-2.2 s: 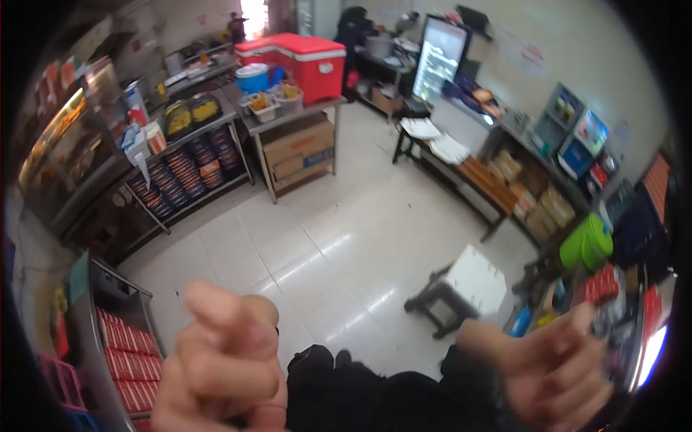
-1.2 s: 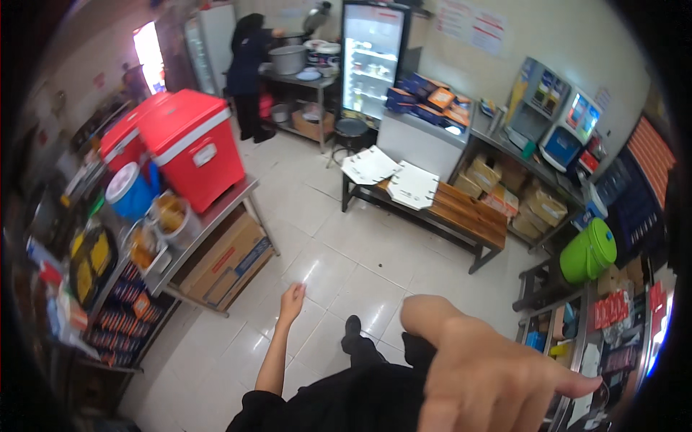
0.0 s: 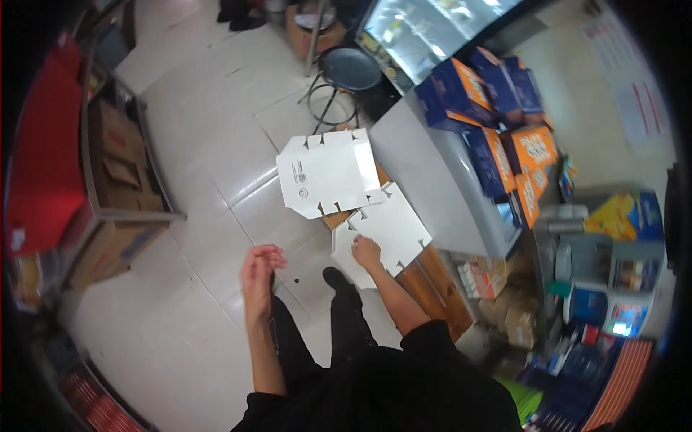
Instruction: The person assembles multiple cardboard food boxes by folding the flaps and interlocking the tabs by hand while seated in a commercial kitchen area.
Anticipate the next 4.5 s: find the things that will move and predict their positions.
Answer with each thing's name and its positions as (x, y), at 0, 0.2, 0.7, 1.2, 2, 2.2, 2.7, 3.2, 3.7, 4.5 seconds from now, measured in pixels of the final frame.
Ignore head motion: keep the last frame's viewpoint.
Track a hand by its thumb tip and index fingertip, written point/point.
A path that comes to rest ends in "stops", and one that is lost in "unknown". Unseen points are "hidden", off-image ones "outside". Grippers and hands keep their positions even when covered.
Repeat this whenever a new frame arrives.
orange and blue cardboard food box: (328, 172) (328, 172) (332, 180) (388, 381) (421, 394) (421, 400) (422, 397) (413, 379) (424, 378) (431, 381)
left hand: (262, 258)/(274, 253) (340, 331)/(331, 317) (470, 379)/(472, 382) (408, 378)/(392, 384) (415, 376)/(408, 375) (419, 377)/(414, 374) (419, 375)/(416, 372) (417, 385)/(420, 379) (413, 384)/(414, 379) (414, 396)/(410, 392)
right hand: (352, 242)/(355, 238) (352, 211)/(350, 202) (356, 185)/(355, 183) (433, 339)/(432, 323) (433, 369)/(427, 377) (439, 366)/(431, 375) (437, 370)/(428, 377) (405, 372)/(393, 375) (433, 371)/(418, 380) (437, 376)/(437, 383)

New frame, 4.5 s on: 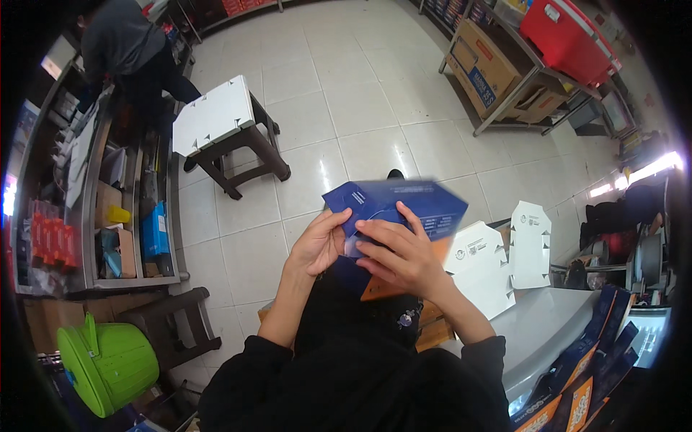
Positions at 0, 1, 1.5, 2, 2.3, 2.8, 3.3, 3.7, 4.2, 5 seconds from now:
orange and blue cardboard food box: (395, 232) (356, 221) (356, 228) (389, 230) (372, 262) (379, 265) (378, 264) (381, 268) stops
left hand: (344, 205)/(359, 202) (364, 253)/(368, 252) (352, 261)/(357, 255) (330, 213)/(324, 194) (346, 222)/(342, 203) (331, 244)/(343, 247) (346, 253)/(351, 249) (348, 257)/(349, 246) (353, 283)/(369, 252) (355, 278)/(371, 260)
right hand: (370, 258)/(369, 245) (391, 223)/(392, 198) (388, 254)/(386, 247) (367, 280)/(378, 259) (396, 250)/(410, 227) (421, 264)/(424, 252) (422, 262)/(414, 262) (411, 276)/(421, 259) (387, 292)/(391, 258) (393, 293)/(391, 271)

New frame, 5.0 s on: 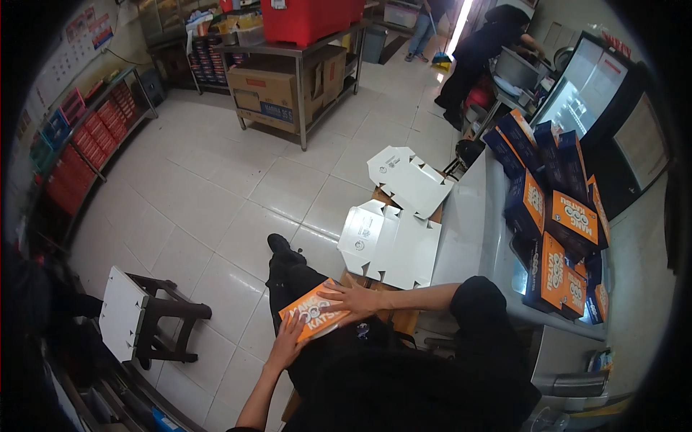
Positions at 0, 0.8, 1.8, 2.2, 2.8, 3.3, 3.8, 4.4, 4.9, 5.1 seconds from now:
orange and blue cardboard food box: (316, 312) (286, 291) (564, 255) (563, 241) stops
orange and blue cardboard food box: (410, 181) (410, 181) (410, 181) (410, 181) (421, 182) (374, 252) (385, 252) (345, 209) (279, 253) (267, 291)
stack of flat white box blanks: (410, 183) (410, 183) (410, 183) (410, 183) (422, 176) (381, 259) stops
left hand: (308, 337)/(304, 315) (235, 314)/(250, 292) (261, 266)/(279, 259) (259, 289)/(269, 282) (261, 283)/(273, 289) (342, 270)/(345, 273) (376, 260)/(362, 259) (323, 246)/(317, 239) (266, 275)/(275, 273) (259, 274)/(267, 268)
right hand: (341, 320)/(323, 308) (301, 264)/(307, 244) (551, 293)/(575, 270) (392, 247)/(396, 243) (417, 204)/(418, 202) (366, 263)/(380, 273) (385, 250)/(388, 264) (354, 269)/(350, 244) (326, 236)/(315, 220) (310, 288)/(290, 284)

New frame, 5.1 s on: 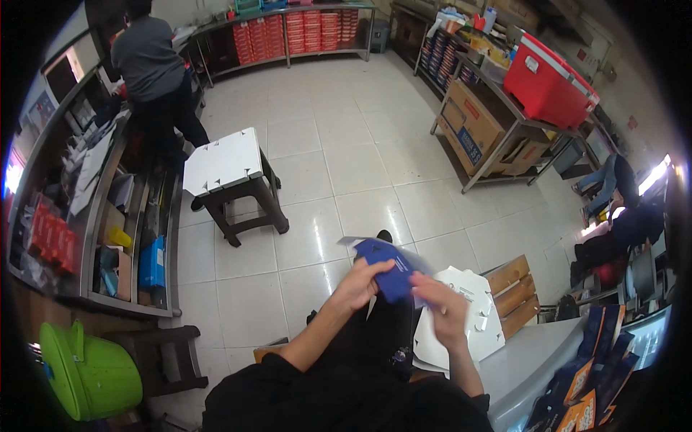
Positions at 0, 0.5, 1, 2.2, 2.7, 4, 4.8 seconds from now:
orange and blue cardboard food box: (389, 270) (374, 239) (445, 275) (456, 243) (417, 281) (410, 279) (369, 291)
left hand: (392, 253)/(398, 254) (396, 278)/(407, 275) (388, 280)/(393, 290) (378, 245)/(382, 236) (376, 259)/(381, 254) (369, 302)/(376, 300) (364, 304)/(366, 301)
right hand: (421, 298)/(415, 283) (406, 299)/(413, 277) (436, 250)/(441, 237) (465, 253)/(485, 236) (393, 279)/(395, 266) (400, 285)/(404, 264) (386, 305)/(388, 297)

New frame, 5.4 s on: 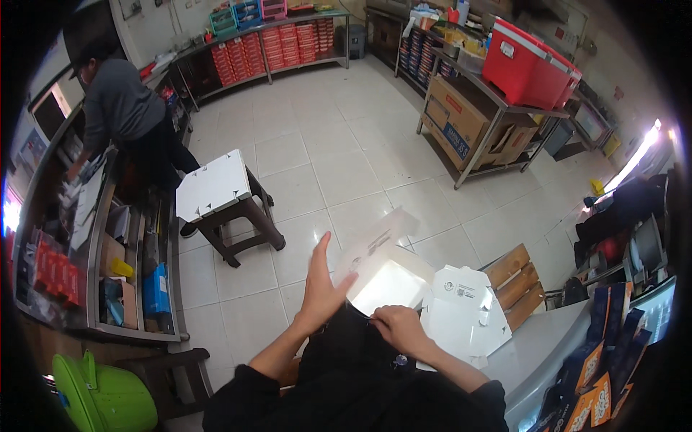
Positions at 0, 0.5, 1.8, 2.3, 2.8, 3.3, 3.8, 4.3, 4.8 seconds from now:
orange and blue cardboard food box: (384, 270) (383, 309) (374, 319) (374, 323) (366, 319) (383, 298) (474, 338) (452, 310) (432, 299)
left hand: (349, 268)/(342, 242) (348, 280)/(348, 273) (342, 308)/(343, 302) (355, 343)/(367, 308) (341, 326)/(359, 306) (341, 253)/(365, 259) (457, 331)/(453, 255) (441, 325)/(442, 252) (407, 271)/(420, 235)
right hand: (372, 324)/(374, 318) (411, 294)/(420, 276) (410, 321)/(410, 309) (387, 345)/(389, 309) (386, 349)/(378, 314) (396, 337)/(410, 292) (458, 371)/(504, 350) (459, 353)/(491, 291) (447, 353)/(464, 286)

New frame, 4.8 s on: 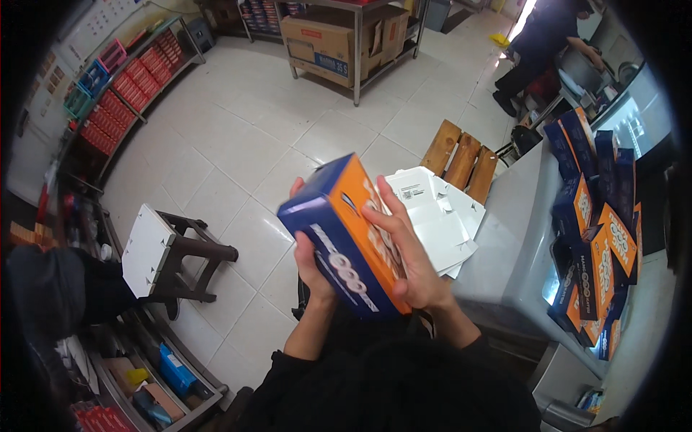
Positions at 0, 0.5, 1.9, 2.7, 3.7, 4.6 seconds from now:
orange and blue cardboard food box: (346, 240) (337, 212) (611, 261) stops
orange and blue cardboard food box: (435, 216) (435, 216) (427, 217) (304, 210) (299, 224) (300, 240)
left hand: (296, 229)/(304, 180) (260, 210)/(300, 172) (434, 233)/(434, 234) (330, 230)/(336, 227) (290, 239)/(293, 251) (277, 256)/(282, 244)
right hand: (393, 291)/(375, 206) (364, 272)/(362, 219) (468, 227)/(474, 215) (349, 269)/(342, 243) (308, 215)/(306, 200) (315, 273)/(301, 241)

